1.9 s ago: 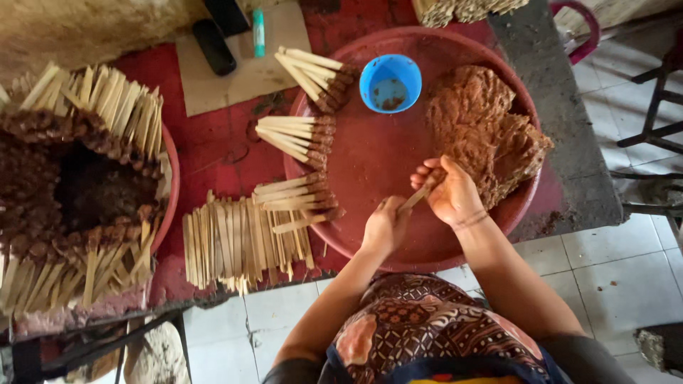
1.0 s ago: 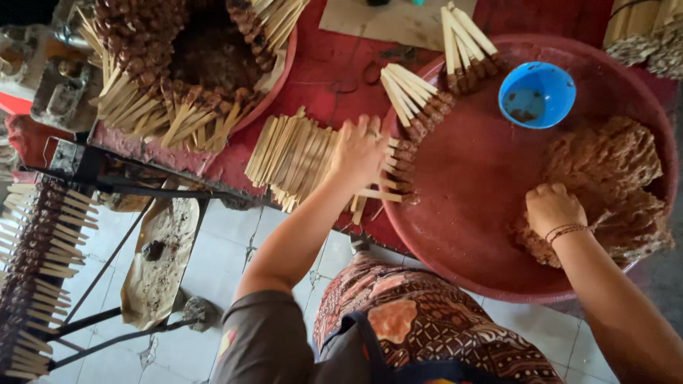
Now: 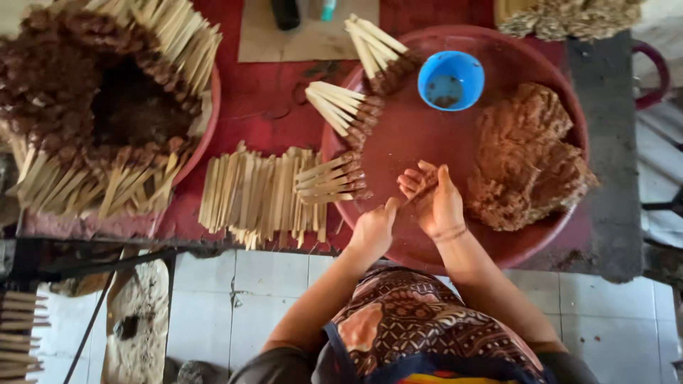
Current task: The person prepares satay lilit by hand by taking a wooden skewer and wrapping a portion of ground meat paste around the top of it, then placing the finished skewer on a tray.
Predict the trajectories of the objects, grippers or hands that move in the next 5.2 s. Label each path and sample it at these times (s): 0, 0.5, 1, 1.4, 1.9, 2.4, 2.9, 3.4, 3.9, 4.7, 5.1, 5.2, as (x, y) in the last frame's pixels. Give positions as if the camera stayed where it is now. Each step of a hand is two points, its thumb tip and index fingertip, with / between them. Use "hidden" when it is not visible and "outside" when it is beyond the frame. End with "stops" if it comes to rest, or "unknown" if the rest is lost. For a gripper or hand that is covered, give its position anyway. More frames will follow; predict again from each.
wooden satay skewer with meat: (412, 198) (422, 203) (346, 206) hidden hidden hidden hidden hidden hidden hidden hidden hidden
bunch of meat-wrapped skewers: (332, 177) (332, 177) (332, 177) (336, 189) (341, 184) (366, 100) (376, 96) stops
wooden satay skewer with meat: hidden hidden hidden hidden hidden hidden hidden hidden hidden (302, 188) (403, 206) (433, 216)
left hand: (393, 224)/(395, 206) (411, 213)/(409, 207) (341, 196)/(337, 193) (335, 190)/(329, 205) (323, 198)/(322, 202) (356, 96)/(349, 99) (294, 146)/(293, 135) (271, 248)/(270, 237) (318, 192)/(315, 191) (300, 192)/(305, 190) (400, 221)/(402, 203) (424, 228)/(428, 216)
right hand: (447, 166)/(424, 167) (461, 159)/(440, 166) (487, 198)/(470, 192) (489, 214)/(471, 208) (484, 223)/(467, 217) (487, 220)/(469, 214) (430, 117)/(434, 99) (463, 102)/(477, 108) (514, 176)/(512, 173) (523, 183)/(517, 181) (471, 179)/(465, 180) (466, 185)/(459, 176)

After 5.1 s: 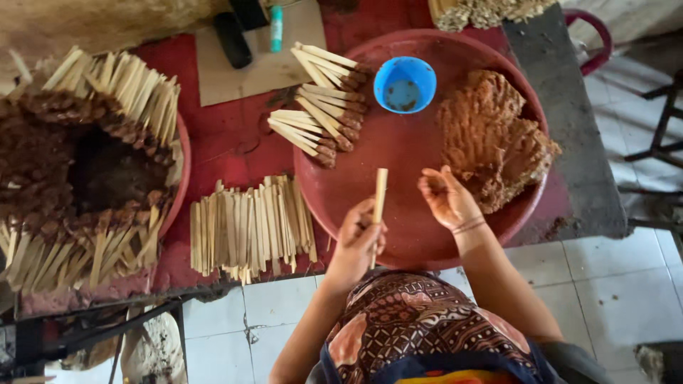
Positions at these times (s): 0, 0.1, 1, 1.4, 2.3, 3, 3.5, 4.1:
wooden satay skewer with meat: (378, 211) (409, 215) (442, 203) (433, 201) (350, 225) stops
wooden satay skewer with meat: hidden hidden hidden hidden hidden hidden (268, 210) (415, 215)
left hand: (376, 226)/(375, 209) (402, 229)/(404, 216) (420, 221)/(430, 208) (417, 218)/(416, 208) (337, 236)/(333, 227) (299, 217)/(298, 209) (269, 222)/(275, 219) (408, 230)/(413, 226)
right hand: (440, 171)/(435, 173) (436, 178)/(428, 171) (504, 169)/(454, 156) (468, 159)/(446, 167) (457, 189)/(442, 165) (488, 179)/(488, 172) (496, 156)/(487, 143) (437, 181)/(426, 171)

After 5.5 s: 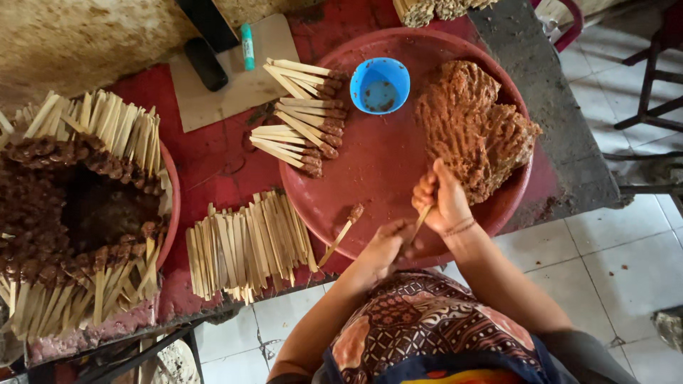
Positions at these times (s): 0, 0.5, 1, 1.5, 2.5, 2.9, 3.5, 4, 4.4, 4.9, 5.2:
wooden satay skewer with meat: (420, 219) (354, 205) (342, 239) stops
wooden satay skewer with meat: hidden hidden hidden hidden (251, 218) (363, 219) (399, 210) (413, 199) (410, 201) (411, 200) (404, 197)
left hand: (412, 226)/(417, 227) (345, 221)/(350, 210) (287, 239)/(286, 237) (286, 237)/(290, 225) (258, 231)/(260, 225) (364, 239)/(366, 226) (395, 223)/(401, 223) (404, 219)/(404, 222) (404, 215)/(410, 218) (410, 228)/(412, 229) (390, 216)/(394, 228)
right hand: (439, 159)/(428, 179) (458, 178)/(462, 167) (481, 205)/(479, 188) (477, 151)/(476, 154) (445, 169)/(438, 175) (406, 184)/(397, 175) (408, 171)/(401, 164) (446, 158)/(418, 165) (451, 146)/(411, 160) (427, 154)/(404, 164) (430, 153)/(410, 161)

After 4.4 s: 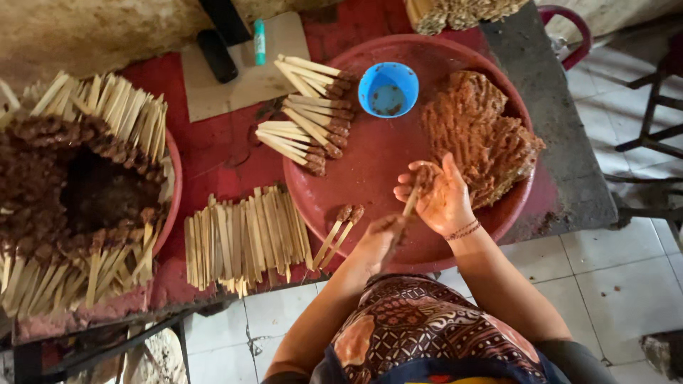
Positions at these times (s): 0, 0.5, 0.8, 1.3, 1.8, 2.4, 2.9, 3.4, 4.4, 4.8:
wooden satay skewer with meat: (410, 205) (411, 204) (404, 200) (324, 210) (322, 227) (320, 233) stops
wooden satay skewer with meat: hidden hidden hidden hidden hidden hidden hidden hidden (370, 225) (409, 224)
left hand: (403, 219)/(408, 222) (408, 232)/(409, 233) (389, 219)/(392, 231) (321, 224)/(320, 215) (328, 244)/(309, 221) (279, 243)/(269, 227) (271, 232)/(267, 229) (269, 233)/(267, 223) (366, 225)/(379, 225) (407, 243)/(409, 226)
right hand: (454, 154)/(414, 165) (430, 160)/(406, 169) (432, 159)/(412, 166) (389, 113)/(393, 110) (384, 124)/(391, 109) (450, 186)/(437, 180) (474, 192)/(472, 196) (488, 170)/(489, 175) (430, 180)/(426, 182) (430, 192)/(417, 177)

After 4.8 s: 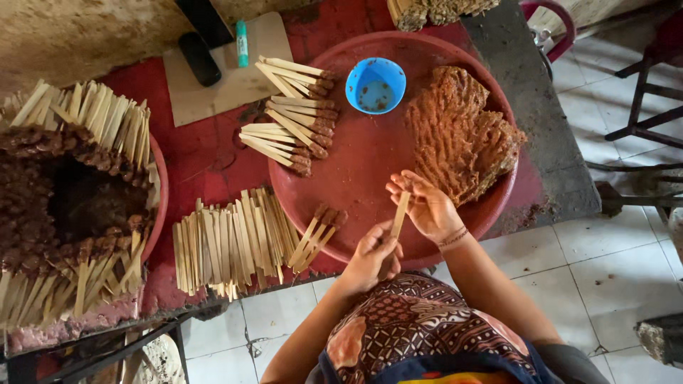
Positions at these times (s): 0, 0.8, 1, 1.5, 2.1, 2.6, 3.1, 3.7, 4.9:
wooden satay skewer with meat: (397, 221) (405, 199) (405, 201) (405, 203) (303, 214) (305, 231) stops
wooden satay skewer with meat: hidden hidden hidden hidden hidden hidden hidden (241, 242) (389, 222)
left hand: (395, 240)/(397, 223) (383, 226)/(392, 210) (390, 226)/(397, 214) (399, 223)/(401, 224) (305, 223)/(302, 218) (270, 229)/(270, 226) (261, 233)/(259, 234) (237, 240)/(239, 240) (392, 234)/(396, 224)
right hand: (417, 188)/(404, 174) (451, 164)/(402, 165) (455, 165)/(402, 163) (425, 163)/(409, 171) (402, 132)/(408, 122) (426, 168)/(430, 162) (425, 168)/(438, 173) (445, 194)/(439, 181) (457, 173)/(443, 173)

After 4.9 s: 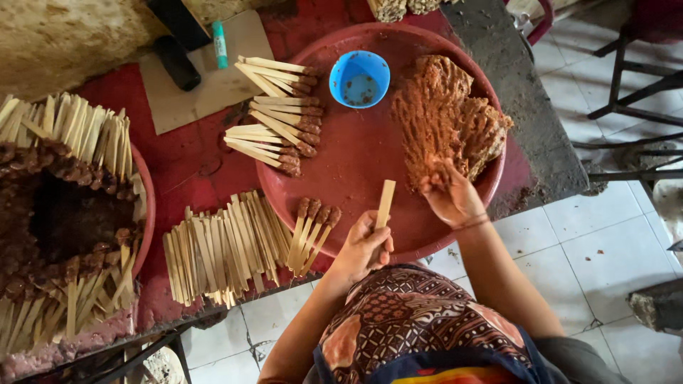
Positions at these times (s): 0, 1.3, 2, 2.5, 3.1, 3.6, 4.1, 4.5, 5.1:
wooden satay skewer with meat: (382, 215) (414, 192) (414, 205) (337, 184) (289, 230) stops
flat wooden skewer: hidden hidden hidden hidden hidden hidden hidden (204, 231) (374, 238)
left hand: (385, 227)/(389, 216) (401, 210)/(402, 199) (410, 212)/(411, 210) (334, 202)/(332, 190) (276, 232)/(273, 223) (256, 241)/(250, 235) (243, 237)/(240, 234) (212, 240)/(216, 231) (371, 253)/(373, 241)
right hand: (445, 161)/(432, 162) (458, 155)/(407, 155) (437, 150)/(420, 159) (415, 161)/(420, 164) (447, 200)/(439, 195) (449, 157)/(449, 152) (447, 168)/(442, 169) (437, 153)/(441, 159) (402, 186)/(393, 172)

